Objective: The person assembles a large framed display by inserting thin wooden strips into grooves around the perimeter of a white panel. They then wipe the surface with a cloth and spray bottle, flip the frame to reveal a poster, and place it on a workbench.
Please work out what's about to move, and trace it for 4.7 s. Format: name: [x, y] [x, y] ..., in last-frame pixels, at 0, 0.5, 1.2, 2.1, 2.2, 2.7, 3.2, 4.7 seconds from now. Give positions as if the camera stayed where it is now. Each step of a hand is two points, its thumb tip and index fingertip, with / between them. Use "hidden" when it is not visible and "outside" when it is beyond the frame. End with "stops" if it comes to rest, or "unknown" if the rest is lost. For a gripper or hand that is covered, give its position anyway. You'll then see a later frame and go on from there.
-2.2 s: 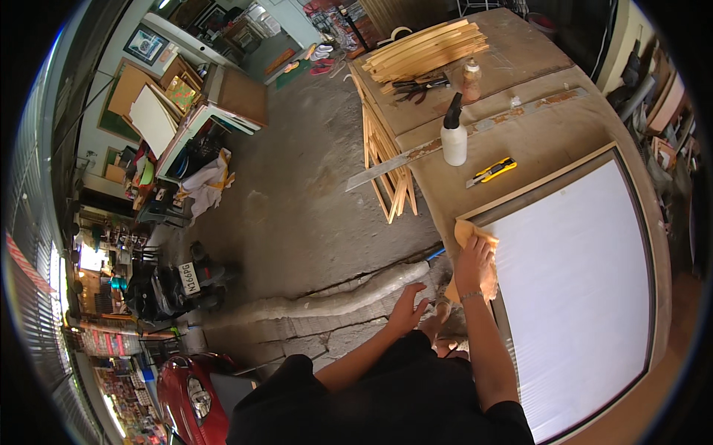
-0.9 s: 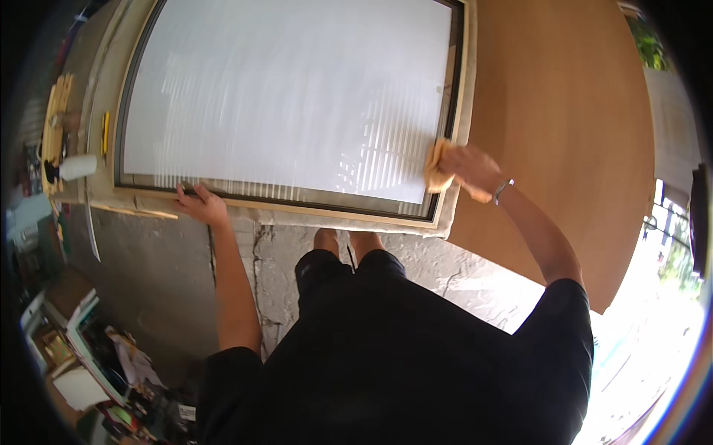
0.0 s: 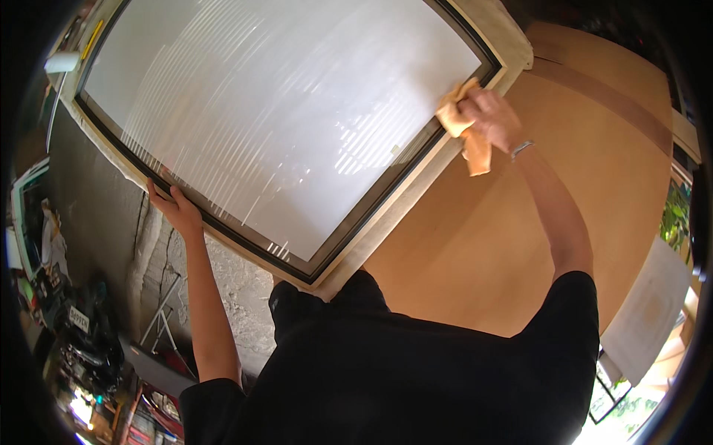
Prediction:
orange wiping cloth: [462, 119] [460, 122] [401, 190] [329, 264] [326, 265] [162, 156] [94, 102] outside
left hand: [172, 186]/[150, 178] [174, 187]/[153, 179] [176, 184]/[154, 176] [183, 195]/[164, 184] [185, 221]/[167, 207] [172, 265]/[176, 263] [83, 160]/[88, 155] [91, 102]/[93, 94]
right hand: [471, 119]/[461, 103] [459, 130]/[449, 123] [406, 192]/[402, 186] [321, 279]/[318, 268] [313, 271]/[316, 257] [157, 157]/[163, 146] [90, 93]/[98, 93] outside

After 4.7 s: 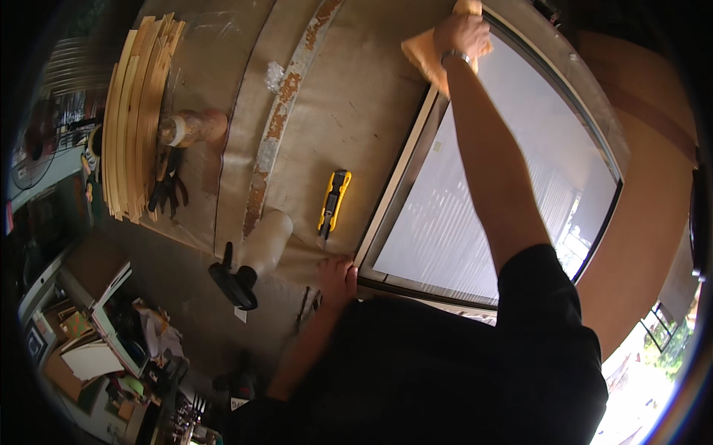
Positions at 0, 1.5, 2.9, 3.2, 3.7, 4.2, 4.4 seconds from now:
orange wiping cloth: [440, 50] [502, 113] [498, 35] [530, 63] [512, 54] [613, 172] [620, 195]
left hand: [355, 267]/[352, 258] [354, 246]/[349, 242] [451, 99]/[430, 74] [451, 100]/[426, 74] [449, 98]/[429, 70] [422, 85]/[396, 57] [417, 80]/[389, 52]
right hand: [455, 19]/[467, 25] [538, 105]/[523, 91] [471, 2]/outside [505, 28]/[505, 18] [503, 22]/[500, 24] [604, 150]/[609, 139] [618, 179]/[622, 170]

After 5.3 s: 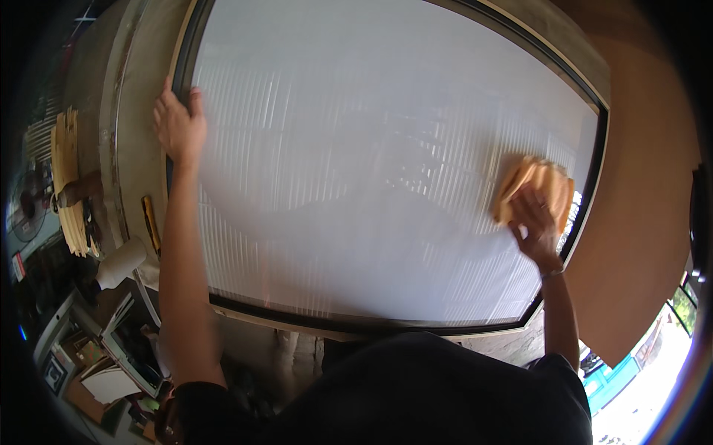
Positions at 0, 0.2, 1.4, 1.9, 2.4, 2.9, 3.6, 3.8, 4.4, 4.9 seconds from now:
orange wiping cloth: [535, 190] [548, 165] [245, 107] [320, 277] [355, 282] [446, 274] [412, 269] [515, 295] [221, 243] [263, 7]
left hand: [196, 87]/[165, 78] [205, 80]/[175, 69] [191, 301]/[187, 286] [190, 304]/[183, 287] [199, 293]/[190, 285] [194, 295]/[186, 283] [192, 293]/[183, 286] [198, 295]/[187, 287] [207, 297]/[200, 292] [209, 301]/[200, 294]
right hand: [508, 223]/[512, 195] [521, 186]/[538, 147] [219, 136]/[211, 111] [319, 318]/[295, 306] [348, 318]/[322, 307] [422, 286]/[430, 260] [388, 284]/[392, 256] [493, 294]/[505, 274] [209, 273]/[191, 257] [205, 14]/outside

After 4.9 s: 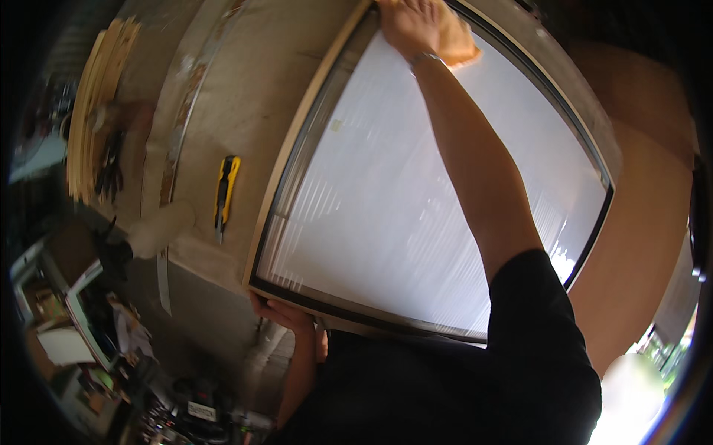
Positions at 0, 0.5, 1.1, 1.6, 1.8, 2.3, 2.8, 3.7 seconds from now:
orange wiping cloth: [440, 31] [565, 146] [544, 113] [596, 223] [566, 266] [487, 318] [310, 255] [522, 321]
left hand: [270, 300]/[250, 290] [270, 299]/[249, 289] [256, 296]/[235, 281] [245, 287]/[226, 275] [245, 284]/[225, 272] [264, 286]/[245, 267] [292, 342]/[290, 338] [304, 301]/[270, 283]
right hand: [385, 0]/outside [551, 112]/[563, 112] [523, 94]/[529, 76] [594, 202]/[600, 196] [559, 260]/[571, 248] [465, 332]/[465, 314] [283, 282]/[270, 260] [515, 321]/[526, 312]

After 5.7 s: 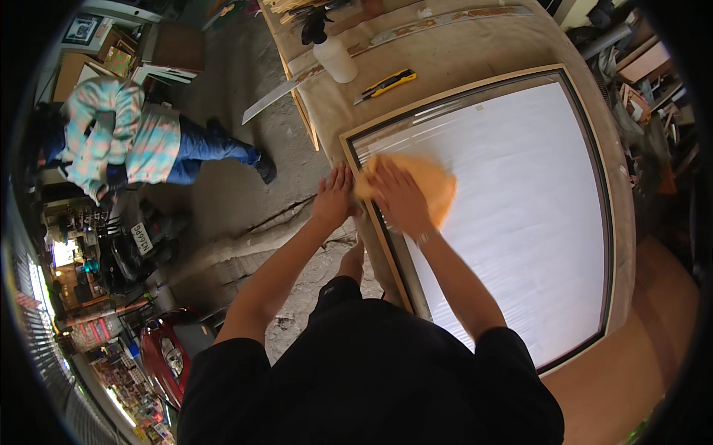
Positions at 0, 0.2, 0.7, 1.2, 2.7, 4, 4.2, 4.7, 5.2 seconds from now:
orange wiping cloth: [411, 187] [453, 323] [399, 175] [506, 119] [555, 340] [441, 343] [450, 370] [432, 266] [387, 172]
left hand: [359, 213]/[348, 166] [358, 212]/[346, 167] [342, 187]/[330, 165] [342, 150]/[329, 133] [341, 136]/[328, 116] [346, 137]/[336, 120] [345, 138]/[333, 121] [340, 149]/[322, 130] [347, 150]/[329, 129]
right hand: [378, 196]/[374, 175] [422, 329]/[420, 312] [366, 175]/[375, 152] [491, 92]/[512, 90] [567, 325]/[573, 331] [450, 338]/[450, 352] [460, 364]/[455, 376] [410, 264]/[425, 249] [351, 169]/[356, 146]

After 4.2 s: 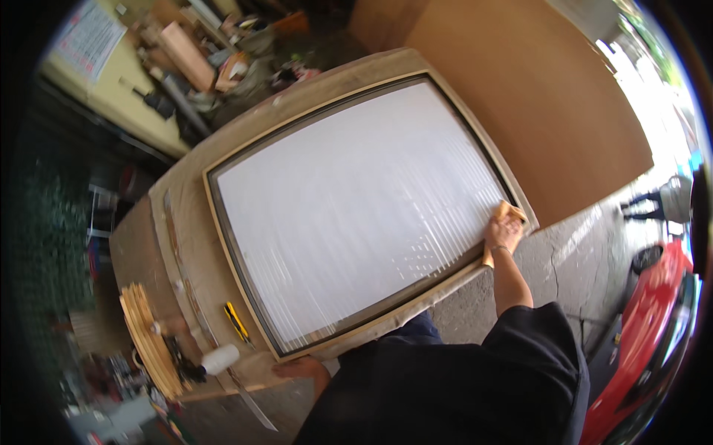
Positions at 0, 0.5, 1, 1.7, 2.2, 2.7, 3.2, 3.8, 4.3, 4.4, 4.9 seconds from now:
orange wiping cloth: [505, 225] [388, 280] [305, 327] [356, 251] [509, 205] [295, 318] [468, 160] [351, 126] [271, 248] [296, 295] [180, 310]
left hand: [288, 354]/[274, 362] [294, 360]/[280, 371] [294, 356]/[277, 367] [289, 364]/[277, 372] [292, 357]/[276, 372] [286, 366]/[279, 365] [292, 359]/[277, 372] [299, 358]/[282, 374] [296, 362]/[280, 367] [296, 362]/[280, 367] [296, 360]/[280, 360]
right hand: [495, 218]/[511, 216] [387, 301]/[373, 289] [301, 356]/[285, 350] [344, 275]/[335, 252] [492, 200]/[502, 188] [279, 340]/[269, 317] [453, 156]/[460, 142] [331, 129]/[334, 112] [268, 266]/[254, 261] [292, 307]/[281, 305] [222, 311]/[227, 308]

